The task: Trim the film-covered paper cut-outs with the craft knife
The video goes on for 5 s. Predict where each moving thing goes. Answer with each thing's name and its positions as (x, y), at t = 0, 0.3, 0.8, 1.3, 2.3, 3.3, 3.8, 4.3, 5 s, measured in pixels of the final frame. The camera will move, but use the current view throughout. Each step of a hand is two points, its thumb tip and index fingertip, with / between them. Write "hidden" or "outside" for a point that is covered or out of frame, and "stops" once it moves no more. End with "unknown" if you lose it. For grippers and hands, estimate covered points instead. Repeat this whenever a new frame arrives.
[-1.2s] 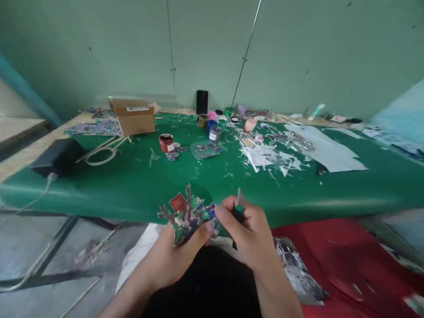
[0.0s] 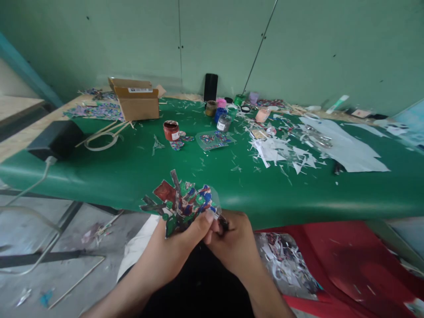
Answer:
large multicoloured paper cut-out: (181, 203) (181, 205) (181, 213) (183, 217) (186, 212) (184, 211) (186, 210) (188, 215) (170, 202)
green craft knife: (223, 223) (222, 225) (224, 231) hidden hidden (228, 227) (228, 228) (228, 223) (229, 216)
left hand: (212, 210)/(208, 236) (210, 212)/(207, 238) (210, 219)/(210, 240) (225, 218)/(217, 252) (232, 213)/(221, 242) (216, 218)/(216, 247) (213, 223)/(208, 255) (220, 223)/(219, 258) (202, 208)/(194, 248)
right hand: (211, 229)/(211, 246) (209, 230)/(208, 247) (209, 228)/(211, 246) (222, 212)/(215, 228) (218, 209)/(214, 221) (211, 221)/(222, 237) (214, 232)/(224, 243) (218, 214)/(214, 228) (218, 219)/(223, 231)

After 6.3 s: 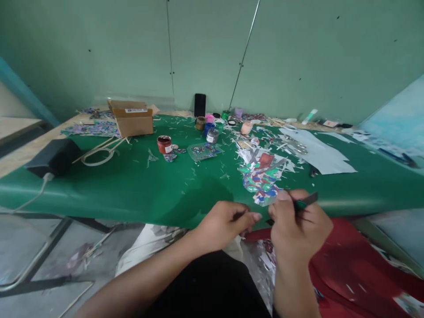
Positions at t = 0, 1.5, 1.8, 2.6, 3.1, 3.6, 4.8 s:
large multicoloured paper cut-out: (261, 177) (217, 170) (218, 170) (215, 177) (237, 177) (264, 175) (243, 184)
green craft knife: (298, 206) (231, 210) (229, 210) (231, 211) (265, 199) (292, 201) (279, 206)
left hand: (264, 218)/(248, 234) (223, 196)/(229, 219) (224, 199)/(227, 223) (232, 211)/(228, 234) (238, 206)/(234, 223) (253, 251)/(263, 251) unknown
right hand: (278, 192)/(275, 203) (227, 211)/(217, 215) (227, 212)/(218, 218) (224, 211)/(219, 216) (247, 193)/(249, 201) (273, 192)/(277, 205) (259, 197)/(266, 215)

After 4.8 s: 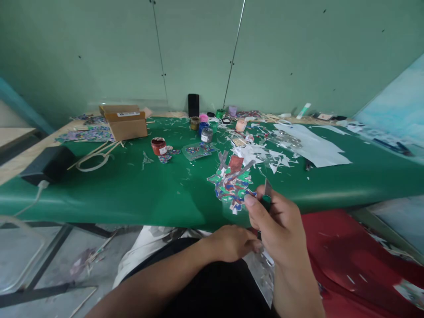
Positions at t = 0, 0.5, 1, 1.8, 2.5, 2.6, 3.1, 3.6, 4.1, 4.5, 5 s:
large multicoloured paper cut-out: (232, 182) (231, 185) (202, 208) (177, 201) (178, 202) (177, 202) (180, 203) (183, 206) (190, 206) (191, 208) (190, 204)
green craft knife: (266, 202) (267, 202) (241, 211) (218, 211) (218, 216) (218, 217) (217, 219) hidden hidden hidden hidden
right hand: (246, 194)/(255, 212) (247, 196)/(256, 214) (228, 208)/(236, 226) (215, 211)/(202, 198) (213, 217)/(197, 207) (213, 217)/(196, 210) (213, 219)/(199, 219) (209, 213)/(200, 194) (214, 209)/(204, 190) (217, 208)/(209, 186) (212, 212)/(205, 186)

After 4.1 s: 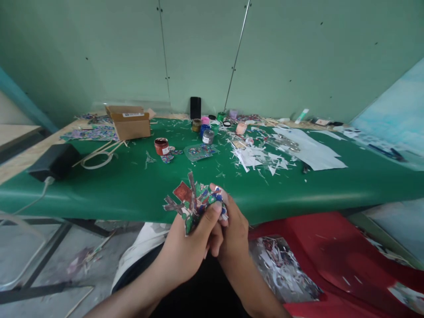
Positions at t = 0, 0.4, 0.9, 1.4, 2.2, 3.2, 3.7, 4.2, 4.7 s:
large multicoloured paper cut-out: (194, 201) (196, 203) (196, 199) (201, 202) (195, 201) (191, 200) (195, 200) (178, 152) (162, 155)
green craft knife: hidden hidden hidden hidden (226, 209) (245, 193) (232, 203) (197, 146) (218, 152)
red paint jar: (162, 146) (162, 146) (162, 146) (162, 146) (162, 146) (162, 146) (162, 146) (160, 145) (152, 144)
left hand: (221, 203)/(220, 230) (224, 204)/(222, 234) (220, 204)/(218, 234) (228, 208)/(221, 237) (218, 206)/(205, 245) (217, 211)/(197, 247) (213, 209)/(204, 230) (167, 150)/(159, 137) (160, 148)/(153, 135)
right hand: (216, 205)/(208, 187) (220, 204)/(212, 184) (215, 208)/(208, 184) (221, 206)/(217, 179) (218, 206)/(201, 192) (236, 188)/(226, 177) (216, 196)/(218, 207) (188, 149)/(192, 154) (171, 150)/(175, 150)

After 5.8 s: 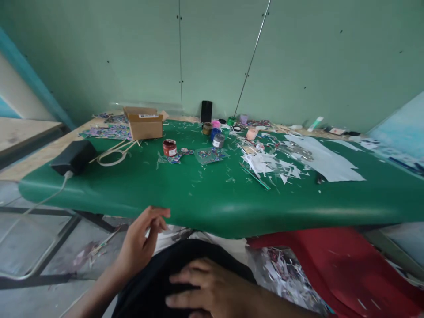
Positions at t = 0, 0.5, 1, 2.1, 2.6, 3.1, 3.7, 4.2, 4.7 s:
green craft knife: (261, 183) (261, 183) hidden (224, 154) (264, 154) (238, 157) (228, 160) stops
left hand: (158, 220)/(171, 218) (196, 277)/(210, 275) (207, 160)/(211, 152) (214, 154)/(211, 154) (246, 176)/(240, 175) (215, 162)/(218, 160) (214, 168)/(214, 171) stops
right hand: (201, 294)/(181, 278) (267, 261)/(252, 264) (248, 179)/(248, 175) (225, 156)/(222, 155) (262, 155)/(258, 152) (237, 156)/(233, 156) (235, 161)/(228, 161) (233, 161)/(225, 162) (233, 162)/(224, 162)

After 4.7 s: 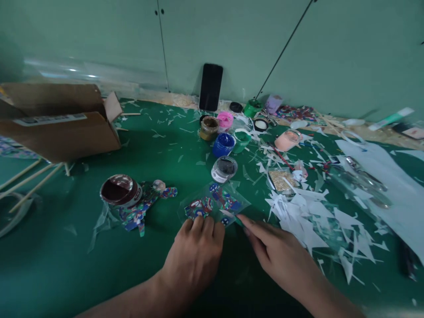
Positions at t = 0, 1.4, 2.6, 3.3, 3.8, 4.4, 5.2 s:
green craft knife: (240, 222) (235, 235) (237, 250) (232, 256) (226, 255) (215, 257) (245, 259)
clear film sheet with small cut-outs: (213, 206) (212, 214) (212, 215) (216, 215) (217, 215) (216, 217) (220, 222)
left hand: (211, 234)/(215, 241) (182, 273)/(196, 249) (185, 243)/(193, 249) (182, 206)/(209, 210) (181, 207)/(209, 210) (182, 207)/(210, 210) (205, 222)/(213, 217)
right hand: (254, 231)/(233, 215) (247, 243)/(238, 236) (241, 260)/(239, 249) (236, 262)/(232, 255) (230, 262)/(227, 255) (219, 266)/(217, 256) (242, 260)/(241, 251)

